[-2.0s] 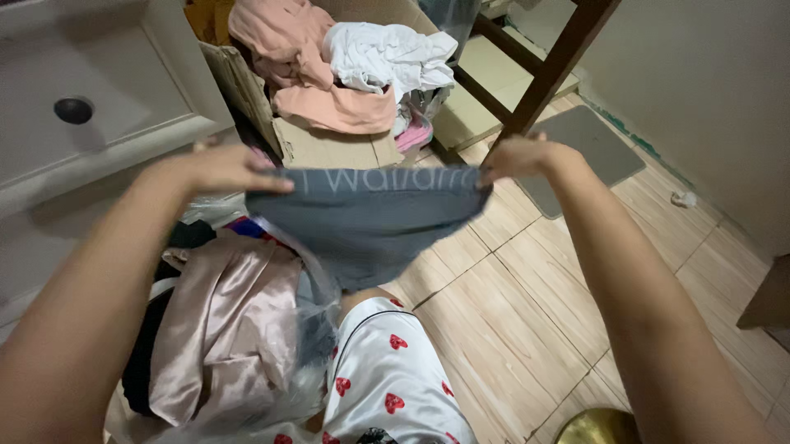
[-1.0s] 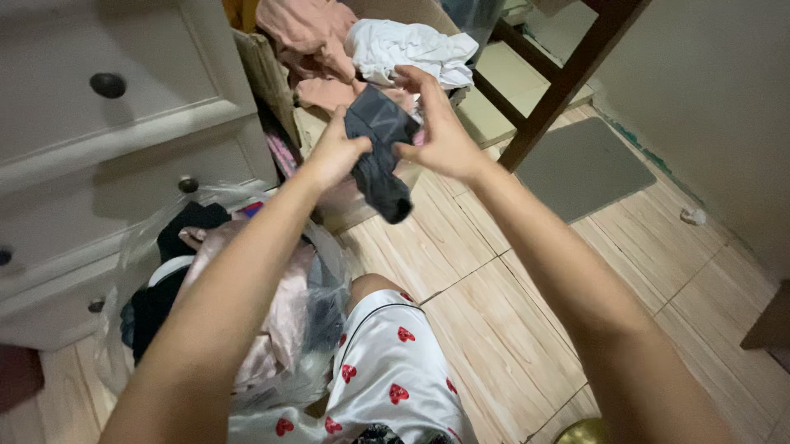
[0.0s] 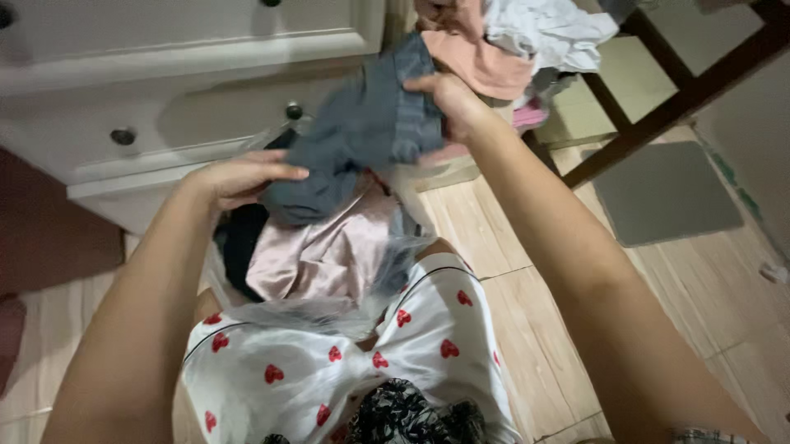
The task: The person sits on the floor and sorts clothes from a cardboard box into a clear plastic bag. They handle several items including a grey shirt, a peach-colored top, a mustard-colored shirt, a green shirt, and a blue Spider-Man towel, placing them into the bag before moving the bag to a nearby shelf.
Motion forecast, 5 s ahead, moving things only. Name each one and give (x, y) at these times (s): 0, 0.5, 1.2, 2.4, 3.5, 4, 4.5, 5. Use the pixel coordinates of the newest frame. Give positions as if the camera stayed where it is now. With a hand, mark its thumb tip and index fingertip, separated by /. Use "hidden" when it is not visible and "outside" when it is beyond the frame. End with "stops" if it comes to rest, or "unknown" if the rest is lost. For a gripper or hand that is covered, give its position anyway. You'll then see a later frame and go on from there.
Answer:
grey underwear with lettered waistband: (358, 130) (328, 203) (319, 210) (341, 127) stops
cardboard box: (494, 55) (494, 55) (494, 55) outside outside outside outside (526, 18)
peach sweatshirt: (469, 43) (469, 43) (469, 43) outside outside outside outside outside
white garment: (549, 27) (549, 27) (549, 27) (549, 27) (549, 27) (549, 27) (606, 9) (611, 24)
left hand: (304, 173)/(312, 159) (277, 129)/(269, 120) (348, 159)/(341, 157) (441, 69)/(452, 48) (469, 114)/(464, 55) (466, 55)/(423, 27) (443, 39)/(433, 45) (457, 44)/(445, 45)
right hand: (411, 82)/(399, 85) (327, 188)/(325, 182) (462, 113)/(453, 105) (461, 8)/outside (492, 58)/outside (601, 57)/(625, 68) (602, 42)/(602, 42) (615, 53)/(627, 49)

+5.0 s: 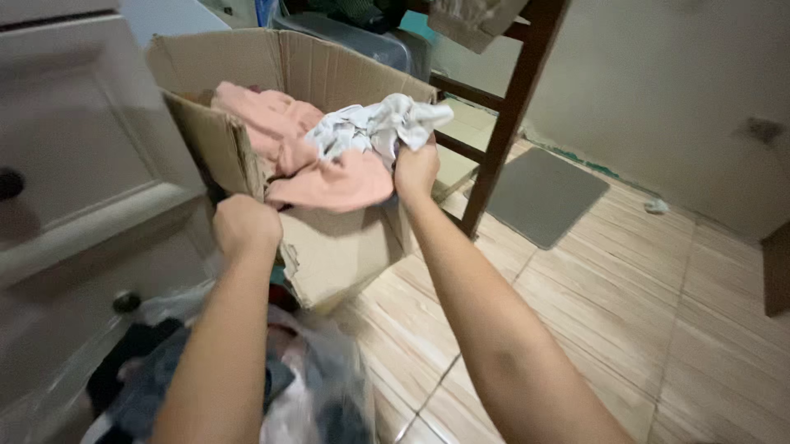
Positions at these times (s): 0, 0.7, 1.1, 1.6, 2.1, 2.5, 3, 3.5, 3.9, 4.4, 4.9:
cardboard box: (309, 160) (355, 193) (399, 231) (551, 418) outside outside outside stops
peach sweatshirt: (294, 148) (322, 156) (341, 151) (450, 267) (455, 382) (443, 372) (471, 382) (431, 402) (428, 393) (451, 433) (473, 435)
white garment: (377, 128) (416, 152) (473, 150) (559, 318) (546, 414) (519, 408) (551, 424) outside outside outside outside
mustard-colored shirt: (197, 96) (239, 96) (246, 103) (356, 240) (474, 387) (451, 348) outside stops
dark pink garment: hidden hidden hidden hidden (594, 366) (532, 332) (494, 399) stops
left hand: (266, 211)/(257, 217) (258, 226)/(250, 229) (252, 203)/(233, 223) (380, 343)/(363, 333) (389, 414)/(375, 420) outside outside outside (413, 443)/(412, 419) outside (425, 439)/(429, 429)
right hand: (409, 141)/(416, 133) (440, 167)/(425, 183) (505, 182)/(494, 188) (539, 321)/(525, 314) outside/(568, 418) outside (526, 432)/(533, 415) outside outside (450, 422)/(467, 394) (492, 404)/(479, 396)

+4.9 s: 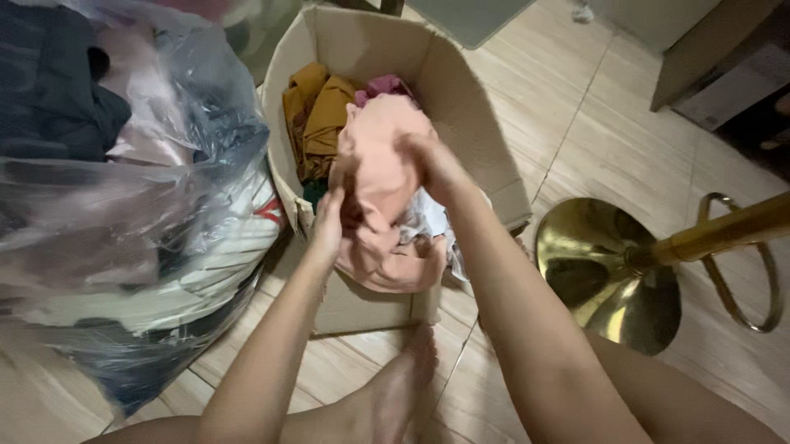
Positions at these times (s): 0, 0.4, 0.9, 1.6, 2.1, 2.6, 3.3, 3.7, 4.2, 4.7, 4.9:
peach sweatshirt: (385, 185) (374, 145) (394, 138) (415, 146) (418, 146) (459, 187) (448, 93) (436, 126) (414, 137) (425, 147) (428, 152)
left hand: (342, 189)/(347, 188) (306, 107)/(317, 108) (377, 164)/(398, 175) (412, 34)/(388, 10) (398, 122)/(369, 95) (407, 205)/(400, 202) (468, 96)/(486, 103) (388, 70)/(416, 82) (374, 99)/(368, 118) (418, 200)/(408, 243) (411, 186)/(425, 216)
right hand: (401, 143)/(390, 143) (417, 102)/(392, 71) (477, 95)/(449, 69) (518, 130)/(513, 105) (524, 77)/(510, 43) (552, 57)/(527, 68) outside (693, 21)/(631, 16) (693, 35)/(638, 34) (588, 89)/(561, 100) (567, 82)/(538, 137)

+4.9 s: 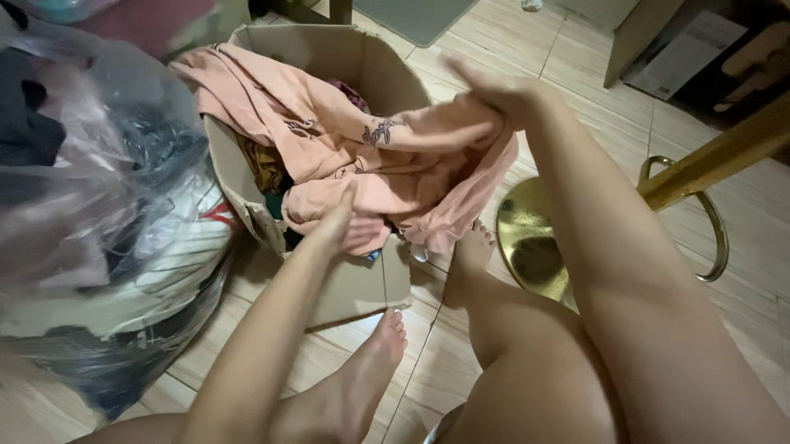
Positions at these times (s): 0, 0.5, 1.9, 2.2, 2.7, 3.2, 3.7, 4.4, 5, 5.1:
peach sweatshirt: (364, 150) (380, 95) (414, 140) (398, 143) (380, 100) (370, 136) (362, 120) (344, 88) (372, 65) (381, 50)
left hand: (355, 184)/(376, 211) (225, 98)/(253, 75) (301, 208)/(330, 191) (311, 143)/(337, 140) outside (344, 60)/(343, 55) (352, 29)/(357, 27) outside outside outside
right hand: (453, 69)/(449, 120) outside outside outside outside (459, 23)/(453, 39) (396, 44)/(362, 23) (415, 121)/(388, 79) outside outside

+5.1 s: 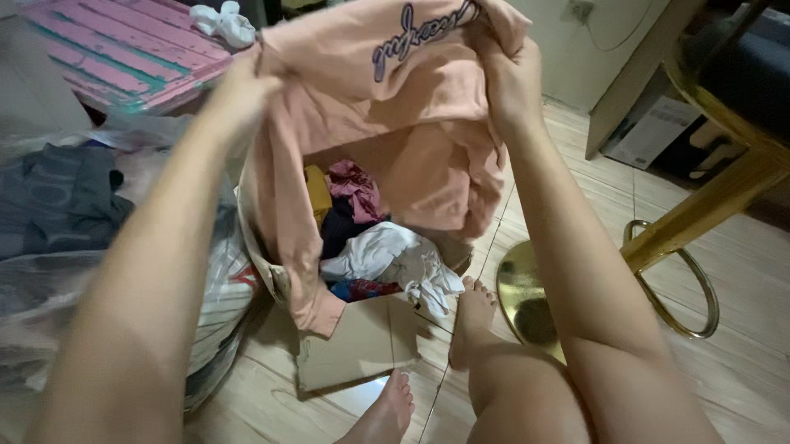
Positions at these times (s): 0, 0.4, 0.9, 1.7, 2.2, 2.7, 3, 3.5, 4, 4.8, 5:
peach sweatshirt: (383, 117) (408, 148) (433, 151) (334, 132) (364, 106) (373, 105) (387, 117) (152, 79) (136, 150) (106, 179) (106, 179)
white garment: (397, 261) (397, 261) (397, 261) (397, 261) (397, 261) (397, 261) (397, 261) (397, 261) (397, 261) (388, 237) (379, 229)
left hand: (283, 82)/(285, 49) (325, 219)/(323, 187) (312, 191)/(308, 201) (274, 65)/(341, 80) (334, 111)/(353, 89) (410, 187)/(428, 180) (368, 145)/(387, 132) (65, 75)/(35, 61) outside (359, 243)/(351, 224) (332, 241)/(315, 229)
right hand: (477, 32)/(466, 21) (471, 41)/(462, 29) (509, 39)/(502, 23) (333, 184)/(338, 92) (392, 88)/(422, 57) (416, 63)/(421, 55) (419, 107)/(425, 58) (177, 92)/(142, 20) (156, 203)/(95, 173) (397, 239)/(404, 210) (391, 243)/(401, 220)

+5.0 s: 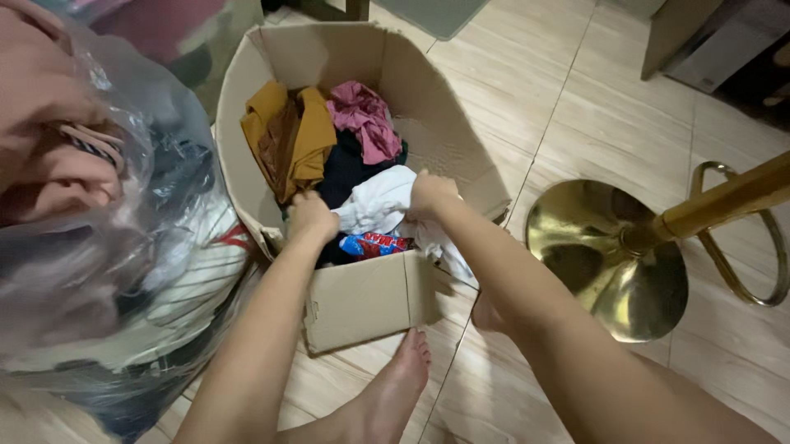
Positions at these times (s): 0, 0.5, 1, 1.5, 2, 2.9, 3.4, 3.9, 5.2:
white garment: (393, 207) (421, 163) (419, 192) (390, 232) (242, 267) outside hidden hidden hidden
mustard-colored shirt: (289, 138) (289, 138) (322, 136) (403, 107) outside outside outside outside hidden
dark pink garment: (364, 120) (364, 120) (364, 120) (364, 120) (364, 120) (364, 120) (364, 120) (364, 120) (403, 175)
left hand: (334, 215)/(315, 197) (339, 174)/(259, 166) (332, 156)/(298, 153) (410, 184)/(393, 125) (156, 58)/outside outside outside unknown
right hand: (408, 221)/(424, 189) (440, 146)/(423, 147) (440, 164)/(426, 165) (444, 124)/(406, 121) outside outside outside (288, 118)/(292, 112) (418, 202)/(407, 161)

